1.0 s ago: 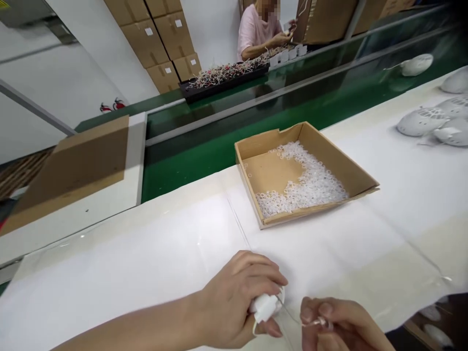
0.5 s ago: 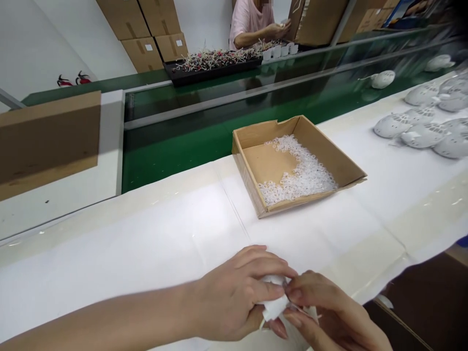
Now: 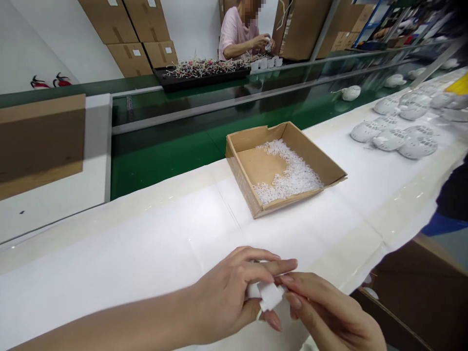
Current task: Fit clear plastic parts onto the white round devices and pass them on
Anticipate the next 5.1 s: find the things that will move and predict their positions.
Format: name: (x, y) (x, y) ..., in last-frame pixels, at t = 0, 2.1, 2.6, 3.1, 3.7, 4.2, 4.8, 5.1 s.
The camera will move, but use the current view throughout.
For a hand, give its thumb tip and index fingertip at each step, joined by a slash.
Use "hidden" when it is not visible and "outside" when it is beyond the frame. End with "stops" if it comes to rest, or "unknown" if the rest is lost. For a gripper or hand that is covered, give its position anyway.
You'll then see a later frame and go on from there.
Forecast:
white round device with wires: (266, 294) hidden hidden (233, 271) (241, 279) (246, 286) (251, 284) (251, 272)

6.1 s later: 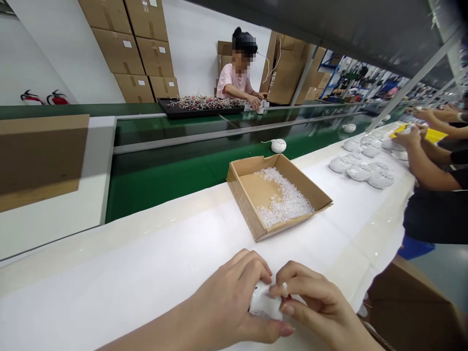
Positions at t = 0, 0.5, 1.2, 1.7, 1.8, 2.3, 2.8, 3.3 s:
white round device with wires: (265, 302) (266, 303) (272, 315) (269, 303) (267, 301) (271, 306) (273, 313) (272, 308)
left hand: (291, 345)/(268, 297) (292, 348)/(270, 296) outside/(279, 300) (301, 350)/(271, 291) (295, 346)/(271, 289) outside/(274, 299) outside/(274, 302) outside/(274, 296)
right hand: (281, 306)/(271, 302) (284, 317)/(276, 295) (286, 319)/(280, 314) (284, 312)/(276, 309) (284, 312)/(275, 303) (284, 316)/(282, 305) (283, 323)/(282, 306) (284, 318)/(281, 309)

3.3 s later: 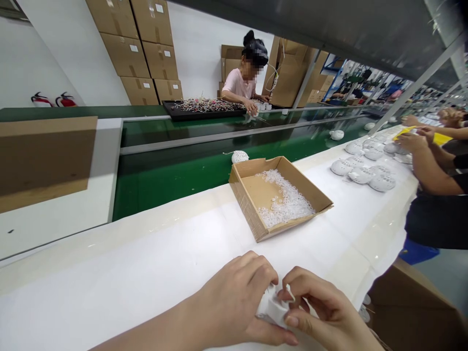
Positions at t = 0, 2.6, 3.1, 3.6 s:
white round device with wires: (240, 157) (267, 302) (262, 293) (261, 289)
left hand: outside/(274, 295) (280, 281)/(261, 269) (268, 273)/(256, 269) (262, 272)/(260, 269)
right hand: (284, 316)/(281, 308) (279, 195)/(278, 197) (293, 285)/(290, 276) (295, 286)/(291, 275)

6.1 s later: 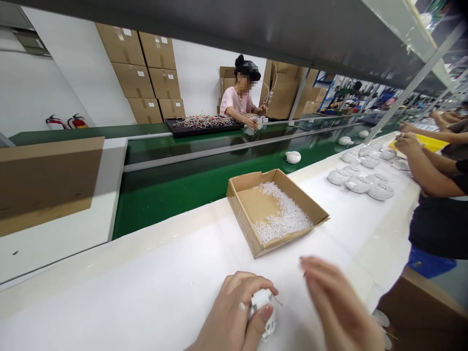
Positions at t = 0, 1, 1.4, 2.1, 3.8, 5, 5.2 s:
white round device with wires: (263, 313) (260, 322) (267, 320) (266, 296) hidden hidden hidden
white round device with wires: (293, 157) (293, 157) (293, 157) (293, 157) (259, 143) (252, 311) (251, 308)
left hand: (266, 310)/(274, 288) (261, 299)/(265, 306) (262, 308)/(270, 309) (265, 306)/(273, 276) (266, 144)/(260, 139) (255, 298)/(269, 278) (255, 295)/(267, 276)

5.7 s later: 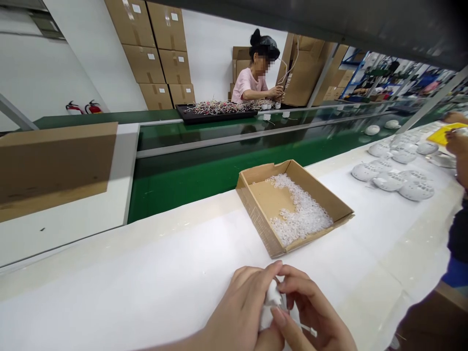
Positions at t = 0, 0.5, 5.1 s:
white round device with wires: (272, 305) (280, 311) (283, 316)
left hand: (278, 316)/(287, 270) (276, 321)/(290, 278) (284, 307)/(294, 302)

